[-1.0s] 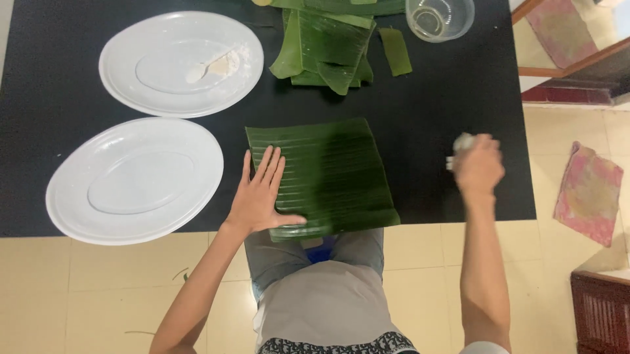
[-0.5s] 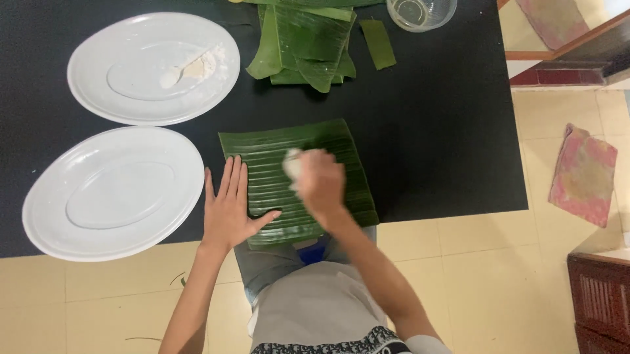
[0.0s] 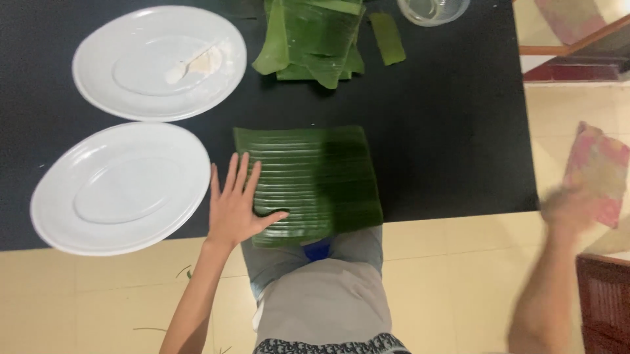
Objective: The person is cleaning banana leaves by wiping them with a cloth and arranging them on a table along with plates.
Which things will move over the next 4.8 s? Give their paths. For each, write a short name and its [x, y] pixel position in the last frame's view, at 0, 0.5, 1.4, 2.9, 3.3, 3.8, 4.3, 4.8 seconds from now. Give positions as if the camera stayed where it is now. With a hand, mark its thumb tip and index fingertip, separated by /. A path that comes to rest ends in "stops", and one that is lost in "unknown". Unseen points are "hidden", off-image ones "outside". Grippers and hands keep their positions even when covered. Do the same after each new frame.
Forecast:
square green banana leaf: [309, 186] [317, 185] [318, 185] [314, 155] [312, 156] [309, 154] [306, 158] [336, 143]
crumpled white cloth: [283, 164] [262, 162] [496, 125] [274, 163] [420, 140] [275, 199] [456, 162] [474, 205]
left hand: [288, 214]/[258, 160] [281, 190]/[261, 143] [282, 185]/[259, 145] [292, 219]/[257, 156] [294, 217]/[258, 154] [277, 220]/[256, 172] [284, 221]/[258, 178] [352, 172]/[324, 126]
right hand: [549, 188]/[575, 194] [273, 163]/[272, 149] [473, 149]/[504, 130] [285, 173]/[286, 152] [422, 144]/[435, 130] [287, 204]/[286, 189] [461, 168]/[474, 161] [477, 211]/[492, 199]

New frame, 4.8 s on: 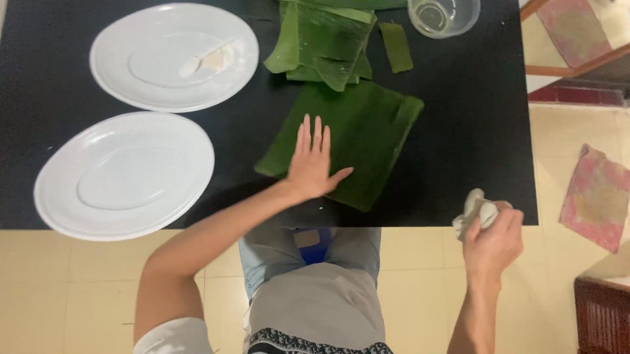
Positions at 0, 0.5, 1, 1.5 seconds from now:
square green banana leaf: [341, 144] [358, 144] [354, 145] [419, 167]
crumpled white cloth: [474, 212] [311, 185] [474, 216] [504, 247]
left hand: [355, 173]/[330, 126] [316, 160]/[321, 136] [346, 206]/[345, 166] [345, 172]/[354, 170]
right hand: [477, 219]/[493, 208] [318, 199]/[323, 182] [472, 222]/[492, 216] [519, 243]/[521, 250]

